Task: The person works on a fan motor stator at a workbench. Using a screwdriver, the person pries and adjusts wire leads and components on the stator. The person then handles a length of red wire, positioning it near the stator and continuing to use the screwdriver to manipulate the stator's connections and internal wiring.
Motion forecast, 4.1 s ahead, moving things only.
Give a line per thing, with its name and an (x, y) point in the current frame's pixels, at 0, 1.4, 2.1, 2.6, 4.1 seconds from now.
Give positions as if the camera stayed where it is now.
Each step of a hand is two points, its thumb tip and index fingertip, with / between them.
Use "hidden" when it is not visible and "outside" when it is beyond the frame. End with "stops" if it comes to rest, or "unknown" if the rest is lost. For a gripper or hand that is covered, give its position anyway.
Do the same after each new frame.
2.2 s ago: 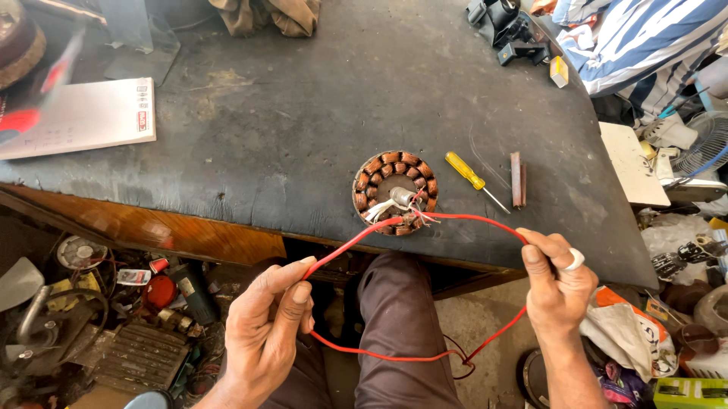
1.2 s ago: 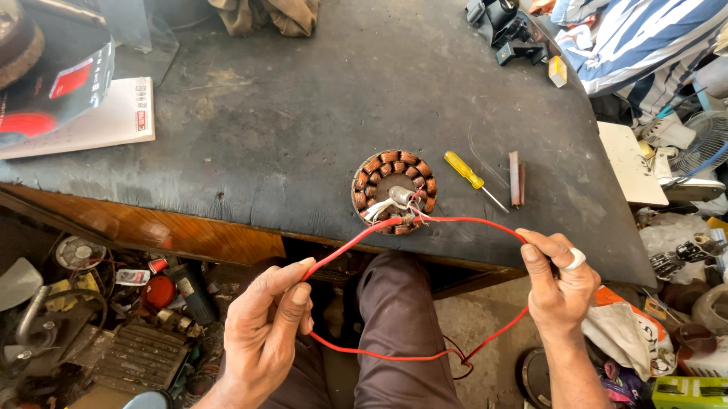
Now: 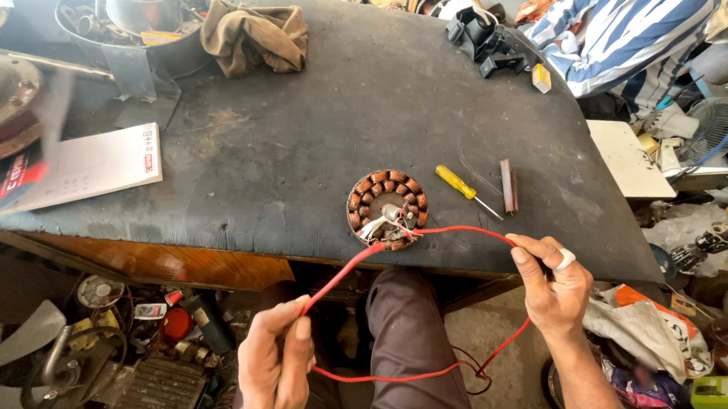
reddish-brown sandpaper roll: (508, 186) (508, 186) (482, 174) (485, 179) (485, 179)
left hand: (301, 324)/(301, 303) (288, 308)/(288, 281) (288, 311)/(287, 283) (293, 308)/(293, 281) (308, 319)/(302, 297)
right hand: (516, 248)/(514, 236) (502, 240)/(488, 225) (530, 190)/(521, 178) (464, 257)/(465, 245) (447, 256)/(449, 240)

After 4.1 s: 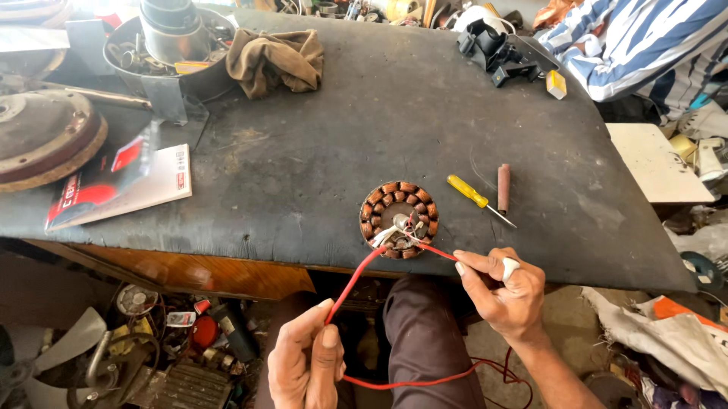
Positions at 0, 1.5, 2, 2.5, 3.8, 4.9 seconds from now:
left hand: (329, 326)/(324, 305) (335, 321)/(332, 295) stops
right hand: (464, 266)/(465, 251) (466, 268)/(463, 256) (461, 269)/(459, 258) (460, 271)/(458, 259) (449, 274)/(444, 262) (450, 273)/(445, 262)

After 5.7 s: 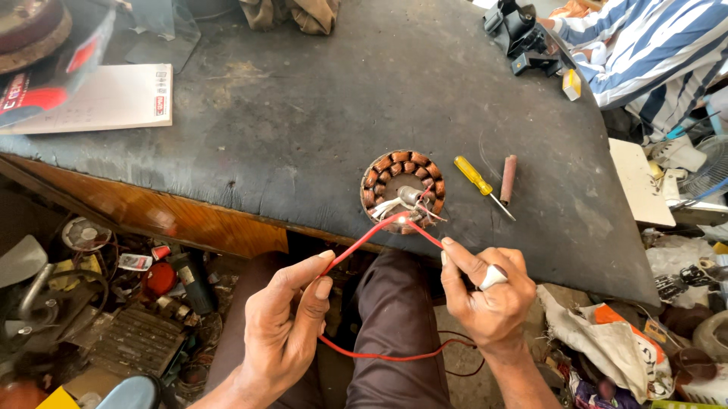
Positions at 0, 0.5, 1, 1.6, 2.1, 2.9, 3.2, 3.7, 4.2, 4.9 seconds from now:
red wire leads: (398, 358) (398, 362) (391, 379) (369, 388) (335, 314) (400, 274) (298, 319) (269, 311) (347, 329) (347, 329)
left hand: (327, 284)/(328, 256) (329, 279)/(331, 252) (321, 284)/(322, 255) (295, 292)/(308, 269) (295, 367)/(329, 341) (296, 279)/(317, 269) outside (110, 297)/(135, 305) (216, 232)/(182, 204) (390, 245)/(373, 143)
right hand: (449, 254)/(449, 240) (448, 255)/(449, 242) (449, 259)/(448, 247) (439, 268)/(440, 254) (315, 380)/(342, 362) (522, 314)/(530, 301) (512, 379)/(503, 352) (316, 334)/(300, 325) (499, 351)/(534, 322) (461, 184)/(474, 162)

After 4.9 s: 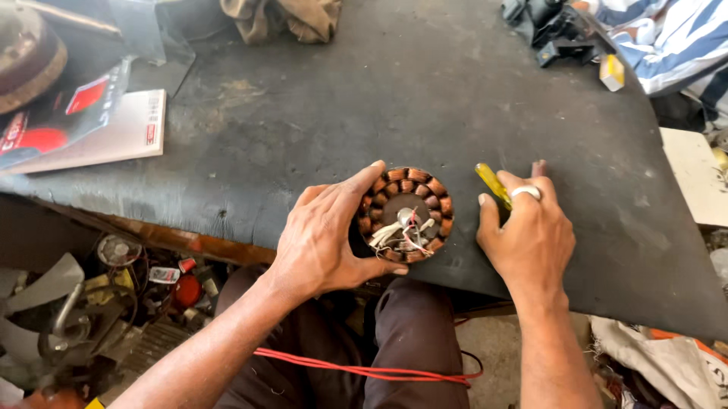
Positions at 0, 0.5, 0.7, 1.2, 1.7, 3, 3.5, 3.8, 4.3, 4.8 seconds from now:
yellow-handled screwdriver: (500, 191) (548, 210) (538, 259) (491, 275) (483, 279) (464, 299) (474, 300) (477, 297) (469, 281) (461, 305)
copper-wound fan stator: (405, 215) (402, 216) (401, 219) (397, 223) (399, 223) (392, 229) (392, 229) (392, 229) (398, 215) (396, 218)
right hand: (485, 196)/(501, 171) (529, 220)/(537, 208) (561, 268)/(555, 240) (462, 271)/(491, 253) (454, 281)/(483, 266) (429, 284)/(452, 279) (437, 288)/(459, 283) (440, 287)/(464, 282) (442, 279)/(466, 272) (434, 294)/(456, 291)

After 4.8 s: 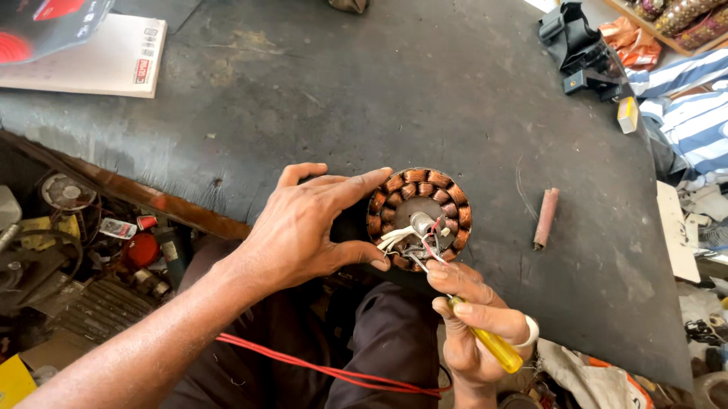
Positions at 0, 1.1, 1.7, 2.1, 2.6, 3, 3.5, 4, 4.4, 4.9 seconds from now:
yellow-handled screwdriver: (472, 322) (489, 305) (463, 337) (472, 329) (467, 336) (473, 323) (479, 320) (493, 317) (520, 308) (512, 269)
left hand: (383, 267)/(382, 164) (383, 270)/(380, 167) (382, 269)/(378, 167) (382, 268)/(382, 207) (377, 266)/(407, 261) (373, 270)/(410, 260) (387, 273)/(382, 250) (387, 270)/(366, 168) (391, 272)/(369, 149) (388, 272)/(370, 151)
right hand: (442, 305)/(469, 306) (457, 296)/(481, 291) (431, 309)/(447, 315) (440, 303)/(458, 308) (435, 308)/(443, 314) (449, 305)/(455, 315) (449, 308)/(477, 309) (464, 300)/(480, 299) (483, 298)/(497, 296) (477, 266)/(581, 235)

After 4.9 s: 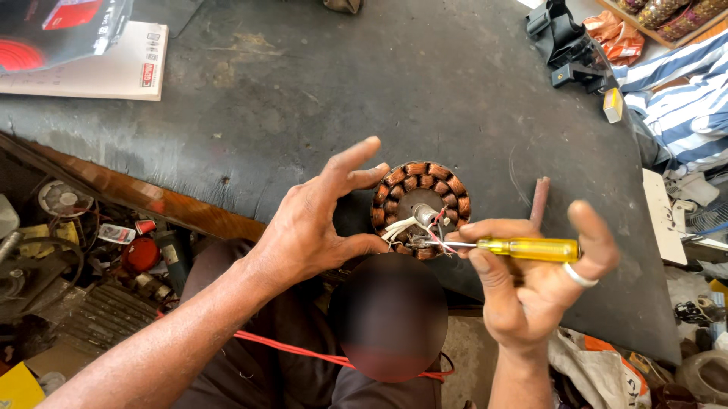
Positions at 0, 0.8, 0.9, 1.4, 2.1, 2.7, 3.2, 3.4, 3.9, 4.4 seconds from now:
yellow-handled screwdriver: (506, 247) (499, 258) (499, 258) (493, 270) (500, 283) (489, 269) (464, 275) (496, 283) (498, 255) (481, 285)
left hand: (389, 257)/(370, 142) (387, 254)/(384, 175) stops
right hand: (474, 245)/(569, 211) (478, 253)/(545, 245) (479, 257)/(544, 247) (467, 262)/(527, 275) (477, 270)/(555, 286) (468, 261)/(533, 267) (449, 264)/(496, 295) (476, 270)/(531, 293) (477, 247)/(553, 236) (453, 271)/(512, 291)

